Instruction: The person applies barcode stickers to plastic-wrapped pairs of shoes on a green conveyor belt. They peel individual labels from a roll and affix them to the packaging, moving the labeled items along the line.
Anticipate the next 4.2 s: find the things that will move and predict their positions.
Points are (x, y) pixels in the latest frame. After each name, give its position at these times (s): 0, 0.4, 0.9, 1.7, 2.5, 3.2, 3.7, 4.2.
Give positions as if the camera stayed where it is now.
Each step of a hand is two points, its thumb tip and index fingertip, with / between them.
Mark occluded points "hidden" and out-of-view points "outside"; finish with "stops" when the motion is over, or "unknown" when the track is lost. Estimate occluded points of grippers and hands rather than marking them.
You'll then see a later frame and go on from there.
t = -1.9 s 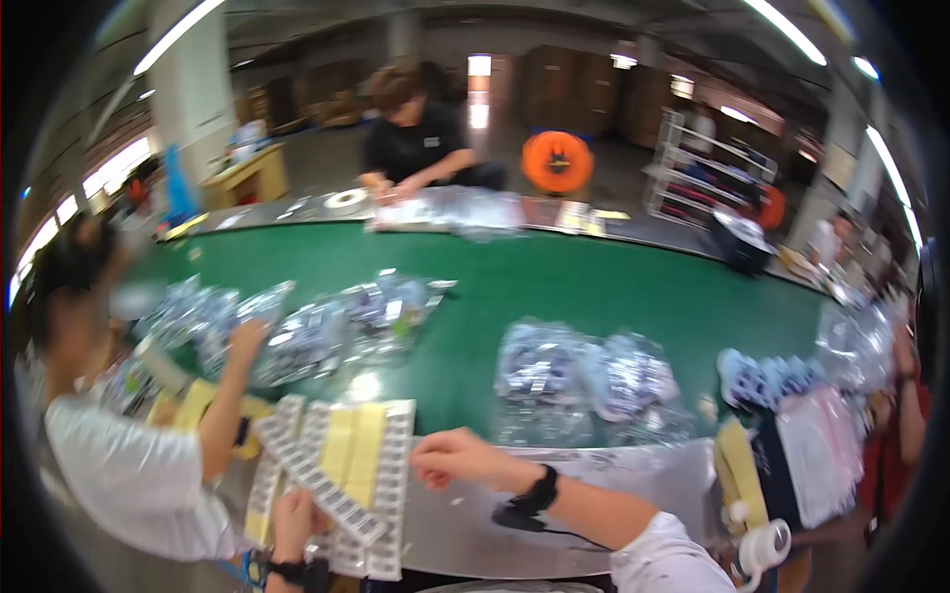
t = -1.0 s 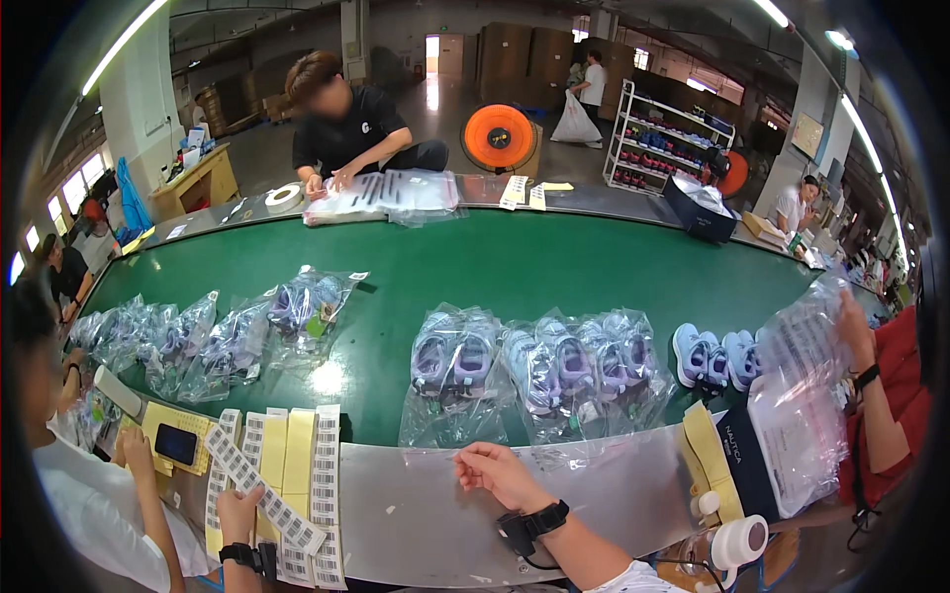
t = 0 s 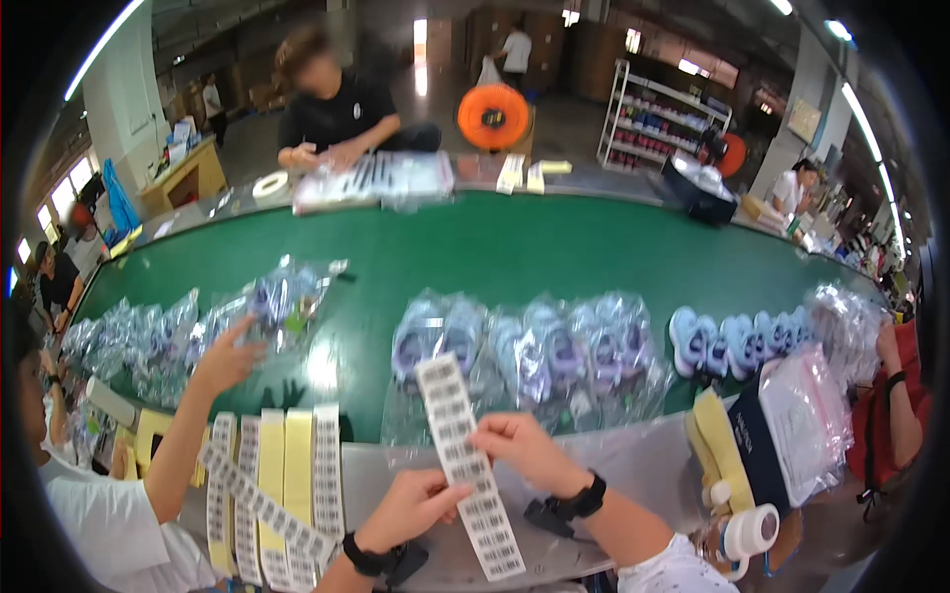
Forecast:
barcode label strip: (469, 467) (460, 465) (462, 473) (464, 465) (490, 496) (491, 485) stops
left hand: (454, 480)/(455, 487) (431, 415)/(420, 400) (438, 424)/(428, 399) (457, 422)/(460, 411) (473, 437)/(466, 415) (463, 430)/(457, 411) stops
right hand: (471, 438)/(468, 450) (486, 378)/(478, 369) (485, 319)/(499, 307) (478, 420)/(473, 415) (485, 422)/(486, 420) (395, 306)/(411, 277) (420, 267)/(427, 260) (400, 285)/(404, 281)

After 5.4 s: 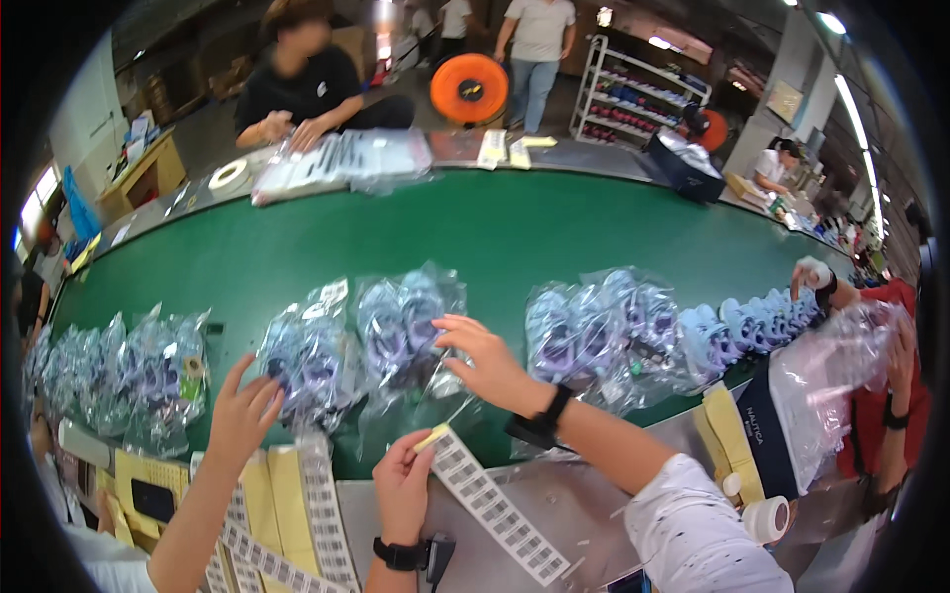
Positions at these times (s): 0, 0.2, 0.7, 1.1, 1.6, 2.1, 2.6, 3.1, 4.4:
barcode label strip: (493, 504) (500, 507) (506, 511) (497, 499) (532, 482) (528, 482) (530, 483) (521, 477) (522, 482)
barcode sticker: hidden hidden hidden hidden hidden (463, 256) (427, 271) (296, 313) (296, 313)
left hand: (436, 448)/(433, 430) (444, 447)/(443, 431) (452, 448)/(451, 432) (469, 449)/(466, 436) (489, 447)/(477, 421) (488, 448)/(469, 422) (490, 456)/(470, 429) (480, 444)/(462, 417) (493, 445)/(493, 434)
right hand: (456, 365)/(447, 348) (468, 434)/(464, 425) (472, 434)/(469, 425) (485, 439)/(485, 432) (501, 434)/(498, 424) (475, 257)/(473, 261) (431, 268)/(432, 271) (508, 276)/(506, 251) (517, 439)/(513, 433)

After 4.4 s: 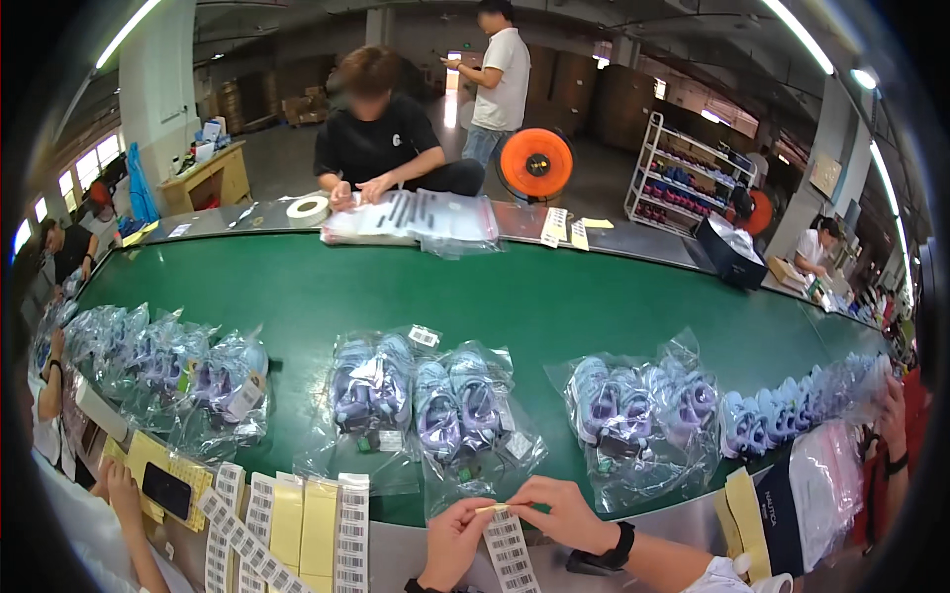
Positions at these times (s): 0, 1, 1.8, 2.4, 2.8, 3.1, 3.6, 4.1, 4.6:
barcode label strip: (511, 553) (521, 561) (523, 561) (523, 565) (519, 565) (531, 581) (539, 560) (532, 557) (543, 556)
bagged pair of blue shoes: (612, 403) (612, 403) (612, 403) (568, 403) (484, 387) stops
barcode sticker: hidden (493, 336) (475, 355) (457, 349) stops
barcode sticker: hidden hidden hidden hidden hidden hidden hidden (529, 346) (509, 336)
left hand: (488, 514)/(490, 503) (507, 517)/(498, 490) (510, 518)/(500, 489) (515, 518)/(515, 503) (495, 511)/(494, 497) (521, 526)/(522, 512) (521, 521)/(512, 490) (517, 521)/(503, 492) (524, 521)/(510, 493)
right hand: (513, 511)/(511, 505) (489, 351)/(503, 333) (477, 355)/(477, 347) (595, 418)/(609, 389) (509, 457)/(506, 440) (547, 518)/(543, 513) (543, 493)/(545, 490) (533, 346)/(530, 349) (506, 339)/(507, 335)

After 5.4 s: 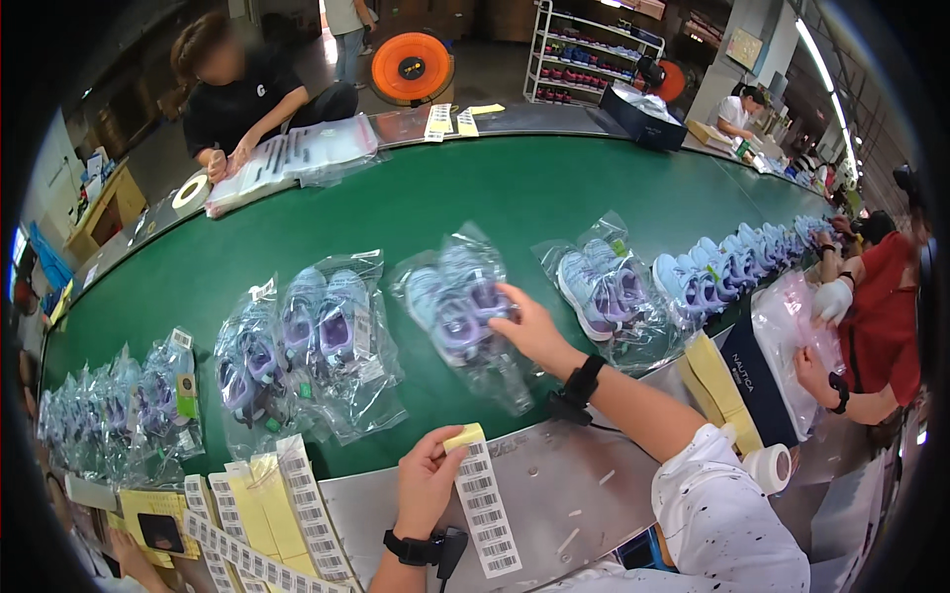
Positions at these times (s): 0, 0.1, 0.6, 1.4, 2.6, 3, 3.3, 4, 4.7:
barcode label strip: (484, 501) (483, 503) (489, 494) (500, 489) (537, 458) (542, 459) (529, 472) (555, 487) (584, 503)
bagged pair of blue shoes: (457, 304) (428, 313) (427, 317) (432, 308) stops
bagged pair of blue shoes: (606, 285) (606, 285) (606, 285) (606, 285) (606, 285) (606, 285) (606, 285) (602, 311) (500, 320)
barcode sticker: hidden hidden hidden hidden (469, 233) (471, 246) (421, 253) stops
left hand: (462, 450)/(458, 428) (464, 451)/(461, 429) (465, 446)/(458, 423) (473, 440)/(469, 426) (517, 437)/(490, 406) (519, 437)/(494, 406) (494, 450)/(462, 408) (497, 449)/(499, 437) (562, 474)/(541, 427)
right hand: (495, 317)/(502, 284) (470, 291)/(486, 260) (501, 250)/(506, 236) (496, 429)/(495, 422) (477, 227)/(481, 229) (476, 244)/(479, 243) (504, 255)/(507, 220) (515, 402)/(517, 388) (595, 446)/(599, 440)

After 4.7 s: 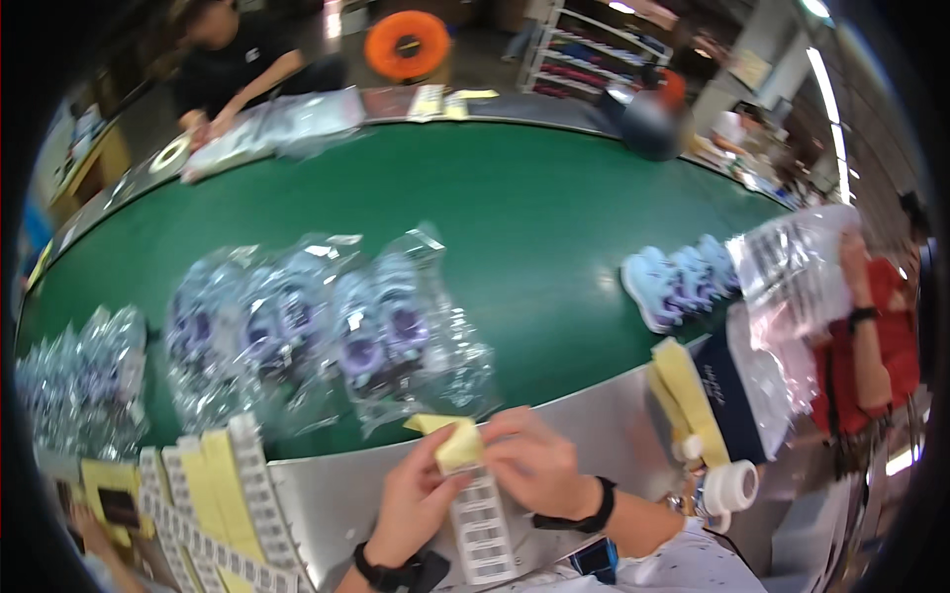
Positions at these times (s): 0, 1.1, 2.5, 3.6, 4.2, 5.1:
barcode label strip: (478, 511) (484, 480) (503, 477) (510, 477) (520, 470) (530, 461)
bagged pair of blue shoes: hidden (558, 279) (446, 293) stops
barcode sticker: hidden (409, 236) (385, 244) stops
left hand: (462, 478)/(443, 427) (475, 463)/(459, 424) (485, 453)/(481, 434) (499, 450)/(498, 438) (509, 443)/(508, 431) (514, 437)/(512, 426)
right hand: (487, 455)/(491, 451) (417, 227)/(420, 228) (485, 331)/(477, 316) (516, 441)/(512, 438) (527, 434)/(525, 429) (535, 423)/(539, 418)

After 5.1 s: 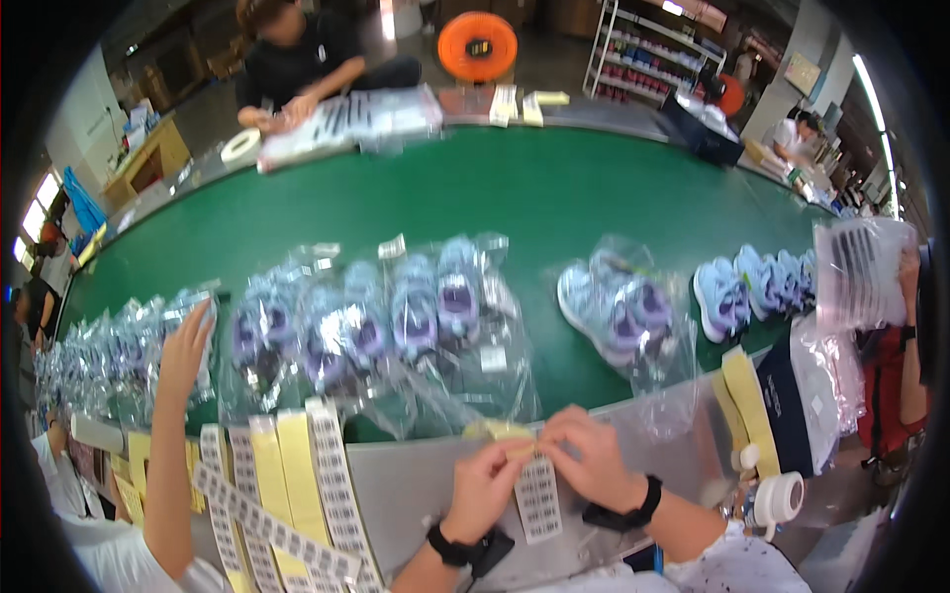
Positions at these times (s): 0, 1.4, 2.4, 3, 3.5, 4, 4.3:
barcode label strip: (534, 486) (549, 472) (561, 462) (540, 433) (569, 444) (586, 443) (538, 456)
bagged pair of blue shoes: (616, 304) (616, 304) (584, 318) (509, 291) stops
barcode sticker: hidden (502, 221) (467, 245) stops
left hand: (524, 458)/(524, 446) (540, 457)/(530, 429) (552, 448)/(544, 421) (526, 431)/(492, 396) (570, 443)/(571, 427) (580, 431)/(577, 424) (594, 421)/(590, 413)
right hand: (545, 447)/(550, 442) (509, 220)/(512, 219) (635, 328)/(627, 288) (549, 357)/(546, 322) (584, 444)/(578, 420) (605, 430)/(601, 424) (615, 420)/(610, 414)

